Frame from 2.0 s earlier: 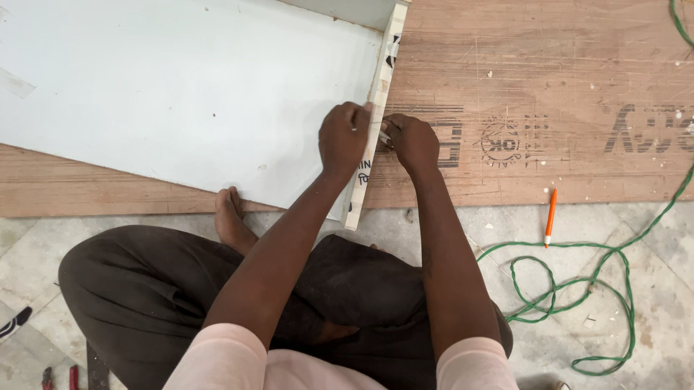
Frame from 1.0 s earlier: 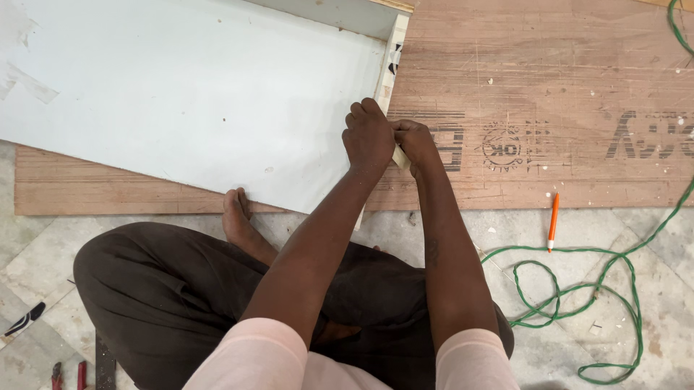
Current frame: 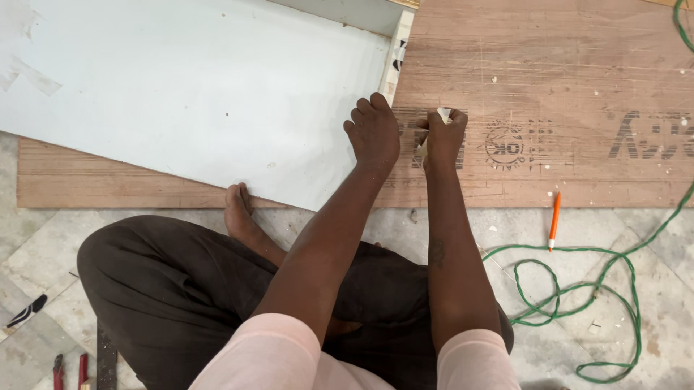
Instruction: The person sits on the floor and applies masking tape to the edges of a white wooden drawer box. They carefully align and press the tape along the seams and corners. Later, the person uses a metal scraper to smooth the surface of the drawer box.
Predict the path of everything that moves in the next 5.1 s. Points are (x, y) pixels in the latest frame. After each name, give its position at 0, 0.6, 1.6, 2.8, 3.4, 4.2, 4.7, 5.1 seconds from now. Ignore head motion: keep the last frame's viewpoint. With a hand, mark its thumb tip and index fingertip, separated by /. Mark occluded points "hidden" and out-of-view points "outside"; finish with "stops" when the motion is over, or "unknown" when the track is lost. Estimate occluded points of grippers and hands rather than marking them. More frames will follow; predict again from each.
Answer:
masking tape roll: (434, 128) (394, 131) (440, 141) (419, 138) (418, 136) (415, 135) (406, 134) (399, 140)
left hand: (382, 122)/(377, 111) (367, 112)/(369, 110) (362, 136)/(353, 149) (369, 115)/(367, 124) (365, 119)/(364, 125) (362, 118)/(361, 124) (364, 121)/(362, 130) (370, 124)/(368, 132)
right hand: (431, 112)/(444, 109) (399, 112)/(414, 109) (440, 142)/(442, 116) (404, 136)/(409, 129) (406, 131)/(407, 129) (402, 130)/(405, 128) (398, 130)/(400, 130) (394, 131)/(396, 137)

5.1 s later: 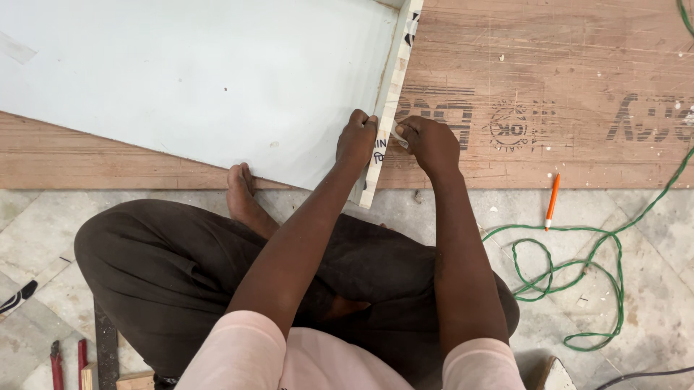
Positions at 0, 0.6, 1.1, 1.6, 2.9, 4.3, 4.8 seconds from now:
masking tape roll: (402, 135) (405, 142) (407, 156) (405, 163) (432, 149) (450, 161) (415, 196)
left hand: (372, 118)/(369, 125) (372, 114)/(365, 124) (396, 134)/(377, 120) (385, 133)/(376, 120) (386, 135)/(372, 122) (337, 172)/(331, 177) (412, 196)/(403, 171)
right hand: (398, 127)/(399, 132) (401, 133)/(402, 133) (400, 138)/(395, 138) (392, 135)/(387, 136) (436, 124)/(439, 121) (445, 154)/(465, 135) (412, 210)/(418, 172)

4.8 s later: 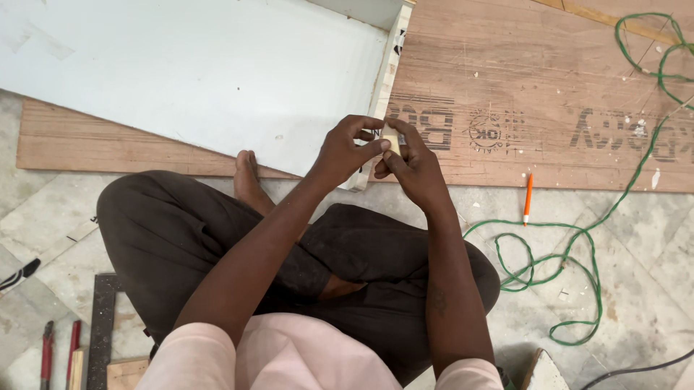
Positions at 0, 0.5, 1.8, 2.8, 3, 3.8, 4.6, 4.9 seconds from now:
masking tape roll: (389, 144) (393, 129) (392, 117) (391, 115) (391, 116) (390, 118) (382, 131) (384, 134)
left hand: (386, 144)/(379, 126) (375, 109)/(366, 121) (349, 100)/(348, 110) (348, 99)/(346, 108) (348, 99)/(346, 108) (349, 101)/(347, 111) (357, 116)/(354, 123) (350, 110)/(346, 116)
right hand: (386, 153)/(390, 121) (384, 126)/(400, 100) (381, 113)/(384, 112) (379, 110)/(383, 112) (380, 110)/(384, 112) (380, 112)/(383, 113) (376, 119)/(376, 121) (376, 119)/(377, 124)

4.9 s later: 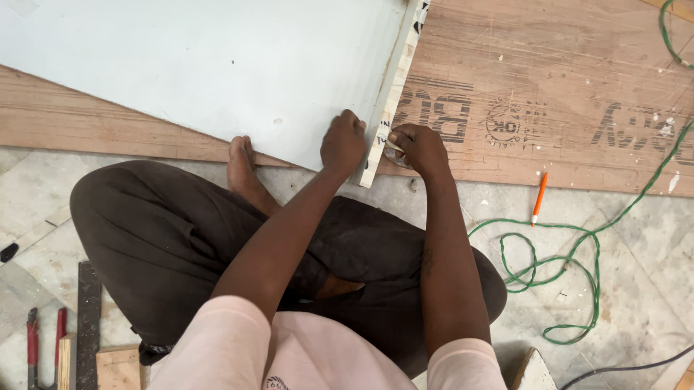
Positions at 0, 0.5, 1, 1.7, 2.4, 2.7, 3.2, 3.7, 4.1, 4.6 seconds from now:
masking tape roll: (398, 152) (403, 159) (408, 161) (403, 161) (403, 166) (441, 144) (395, 162) (383, 163) (399, 158) (388, 158)
left hand: (361, 120)/(356, 124) (382, 140)/(378, 132) (395, 144)/(376, 132) (389, 145)/(376, 132) (380, 140)/(373, 130) (375, 145)/(368, 132) (373, 131)/(367, 136) (368, 139)/(366, 147) (366, 144)/(373, 136) (371, 129)/(374, 137)
right hand: (391, 135)/(391, 138) (395, 141)/(394, 144) (401, 145)/(398, 143) (391, 139)/(389, 142) (400, 132)/(403, 138) (449, 123)/(462, 121) (398, 147)/(417, 137) (385, 154)/(399, 139) (408, 151)/(417, 133) (395, 147)/(401, 135)

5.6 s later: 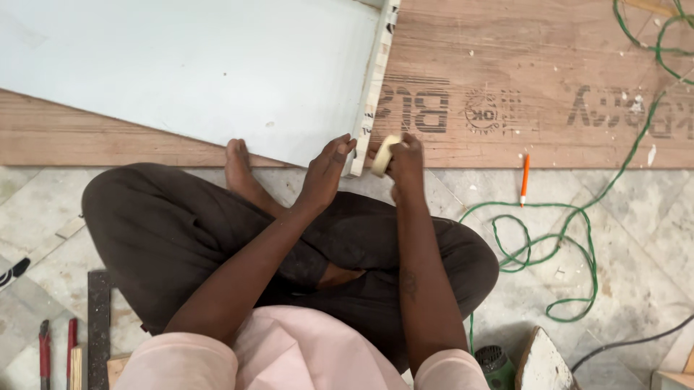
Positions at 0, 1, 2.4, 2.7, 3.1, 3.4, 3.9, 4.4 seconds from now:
masking tape roll: (385, 155) (371, 161) (402, 144) (394, 141) (380, 158) (371, 162) (376, 152) (375, 129)
left hand: (343, 144)/(347, 136) (338, 135)/(342, 136) (355, 158)/(355, 127) (355, 148)/(358, 122) (351, 161)/(353, 135) (350, 173)/(348, 142) (347, 139)/(345, 123) (347, 127)/(349, 121)
right hand: (394, 145)/(405, 135) (375, 149)/(383, 137) (420, 131)/(442, 123) (414, 127)/(440, 117) (400, 148)/(426, 137) (391, 154)/(413, 140) (402, 144)/(411, 140) (393, 137)/(407, 122)

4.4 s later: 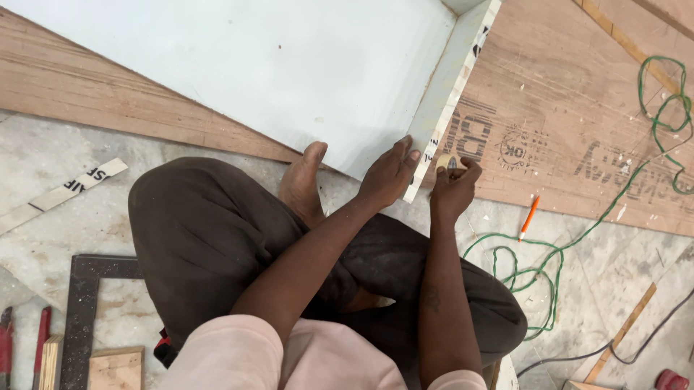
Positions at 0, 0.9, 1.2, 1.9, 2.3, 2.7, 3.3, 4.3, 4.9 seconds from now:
left hand: (415, 154)/(406, 139) (423, 140)/(418, 121) (425, 129)/(420, 110) (462, 64)/(459, 43) (482, 23)/(477, 6) (481, 21)/(474, 3) (418, 161)/(400, 141) (412, 151)/(403, 153) (407, 165)/(406, 162)
right hand: (441, 169)/(463, 160) (429, 181)/(447, 168) (428, 183)/(446, 169) (493, 123)/(483, 111) (533, 46)/(504, 24) (525, 36)/(497, 20) (448, 104)/(458, 96) (472, 179)/(461, 186) (423, 157)/(422, 173)

